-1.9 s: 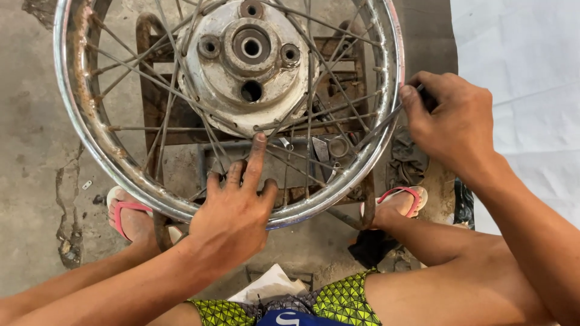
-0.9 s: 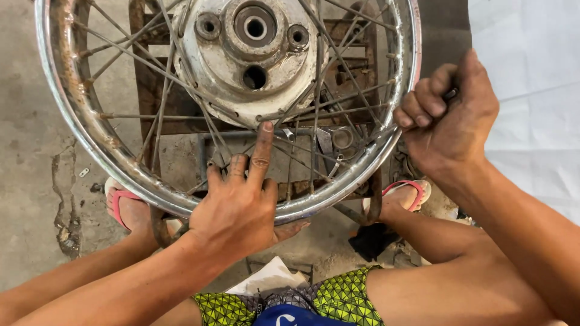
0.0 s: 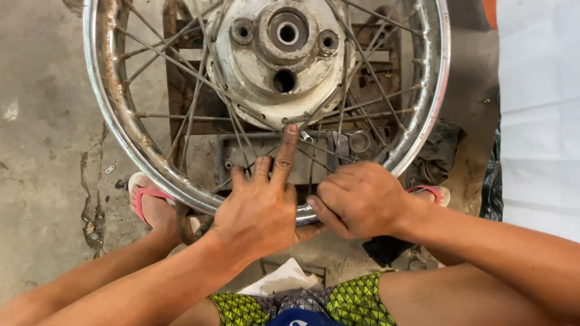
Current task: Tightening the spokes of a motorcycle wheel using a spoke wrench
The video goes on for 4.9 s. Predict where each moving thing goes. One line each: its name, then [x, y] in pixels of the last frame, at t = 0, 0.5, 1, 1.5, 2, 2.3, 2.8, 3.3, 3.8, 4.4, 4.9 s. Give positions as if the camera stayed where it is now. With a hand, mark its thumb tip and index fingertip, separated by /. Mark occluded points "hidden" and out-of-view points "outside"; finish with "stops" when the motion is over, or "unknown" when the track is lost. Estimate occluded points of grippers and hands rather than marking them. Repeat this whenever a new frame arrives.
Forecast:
metal spoke wrench: [398, 151] [390, 160] [382, 169] [431, 138] [443, 124] [436, 124] [437, 125] [428, 140] [422, 161] [411, 195] [444, 123]
left hand: [320, 220]/[281, 188] [322, 225]/[283, 187] [322, 225]/[286, 186] [321, 228]/[292, 189] [320, 234]/[293, 187] [320, 233]/[293, 192] [313, 233]/[291, 194] [314, 233]/[295, 202] [315, 233]/[287, 198] stops
right hand: [313, 197]/[336, 203] [363, 186]/[362, 163] [376, 176]/[382, 163] [455, 148]/[454, 130] [471, 99]/[465, 111] [460, 97]/[455, 111] [451, 109]/[454, 105] [443, 130]/[455, 121] [352, 193]/[347, 172] [406, 175]/[414, 169] [470, 97]/[459, 110]

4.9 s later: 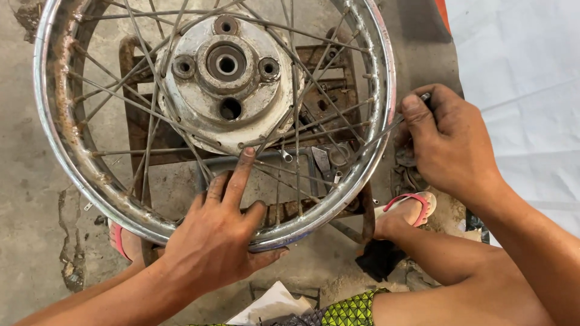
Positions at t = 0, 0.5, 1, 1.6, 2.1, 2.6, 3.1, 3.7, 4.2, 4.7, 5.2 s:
metal spoke wrench: [388, 129] [379, 125] [386, 120] [395, 113] [399, 113] [379, 125] [316, 174] [360, 130] [377, 124] [365, 134] [315, 186]
left hand: [276, 249]/[249, 219] [276, 248]/[249, 217] [267, 245]/[250, 211] [272, 243]/[248, 213] [272, 241]/[248, 212] [272, 242]/[249, 210] [268, 244]/[249, 209] [269, 241]/[247, 210] [272, 238]/[249, 205] [269, 237]/[248, 207] [271, 242]/[251, 205]
right hand: [406, 102]/[400, 115] [388, 100]/[387, 116] [306, 202]/[308, 195] [421, 90]/[412, 120] [410, 97]/[411, 104] [388, 101]/[383, 119] [324, 173]/[322, 168] [358, 127]/[357, 126] [392, 95]/[380, 114] [366, 122]/[366, 128] [321, 182]/[319, 171]

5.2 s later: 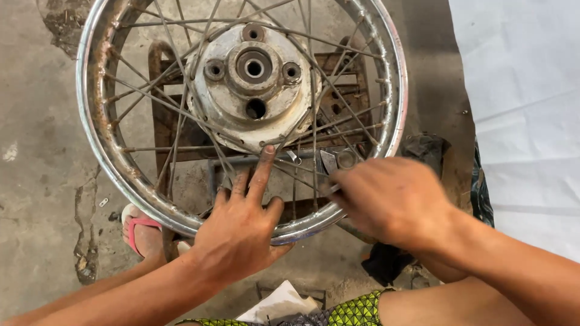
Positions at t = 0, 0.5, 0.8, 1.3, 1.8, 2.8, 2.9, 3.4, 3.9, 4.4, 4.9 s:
metal spoke wrench: [335, 187] [391, 131] [392, 131] [344, 178] [378, 147] [395, 128] [395, 129] [390, 132] [325, 195] [398, 131] [384, 141]
right hand: [341, 184]/[340, 174] [406, 105]/[393, 125] [409, 104]/[396, 121] [352, 172]/[346, 168] [386, 145]/[380, 146] [411, 101]/[396, 121] [411, 102]/[396, 122] [397, 118]/[389, 130] [342, 192]/[333, 176] [409, 114]/[402, 130] [387, 131]/[383, 134]

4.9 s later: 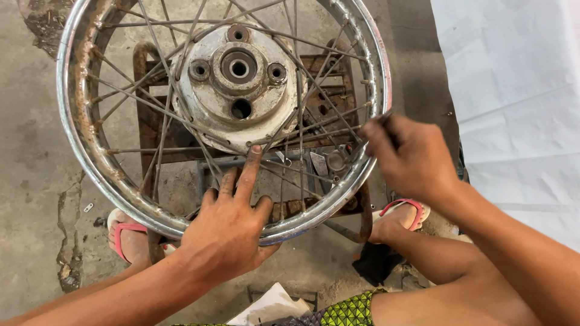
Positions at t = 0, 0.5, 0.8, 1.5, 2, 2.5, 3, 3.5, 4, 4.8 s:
metal spoke wrench: [367, 141] [333, 169] [385, 122] [370, 134] [375, 133] [380, 132] [371, 135] [374, 131] [376, 127] [375, 133]
right hand: [369, 131]/[366, 135] [335, 175]/[333, 161] [388, 112]/[387, 119] [379, 120]/[387, 88] [304, 206]/[283, 191] [393, 120]/[395, 89] [377, 120]/[375, 96] [327, 178]/[310, 153] [388, 114]/[391, 91] [310, 202]/[292, 188]

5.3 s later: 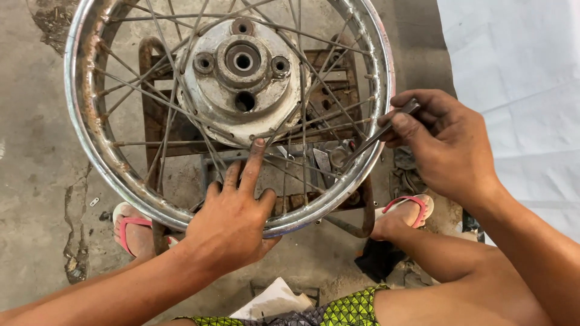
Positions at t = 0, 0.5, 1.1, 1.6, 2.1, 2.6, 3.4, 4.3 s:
metal spoke wrench: [380, 133] [371, 140] [359, 138] [364, 123] [353, 134] [357, 141] [332, 192] [368, 135]
left hand: [272, 236]/[259, 200] [275, 235]/[259, 202] [298, 240]/[265, 197] [298, 237]/[268, 195] [298, 238]/[268, 196] [300, 238]/[264, 199] [290, 236]/[262, 198] [297, 233]/[264, 196]
right hand: [398, 122]/[396, 101] [383, 125]/[381, 108] [373, 116]/[368, 97] [374, 101]/[371, 77] [362, 113]/[356, 97] [368, 100]/[361, 105] [309, 251]/[305, 243] [375, 110]/[374, 108]

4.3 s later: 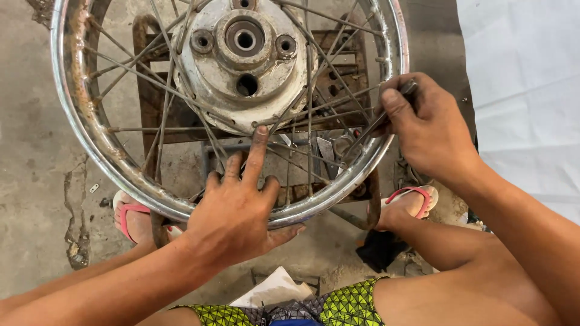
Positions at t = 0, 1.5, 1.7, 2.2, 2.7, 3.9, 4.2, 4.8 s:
metal spoke wrench: [377, 122] [365, 147] [367, 157] [340, 183] [383, 135] [361, 155] [353, 172] [348, 166]
right hand: [386, 95]/[384, 94] [385, 118]/[380, 141] [376, 148]/[376, 154] [340, 224]/[335, 208] [402, 106]/[404, 101] [372, 139]/[378, 138] [360, 168]/[369, 159] [362, 166]/[369, 200]

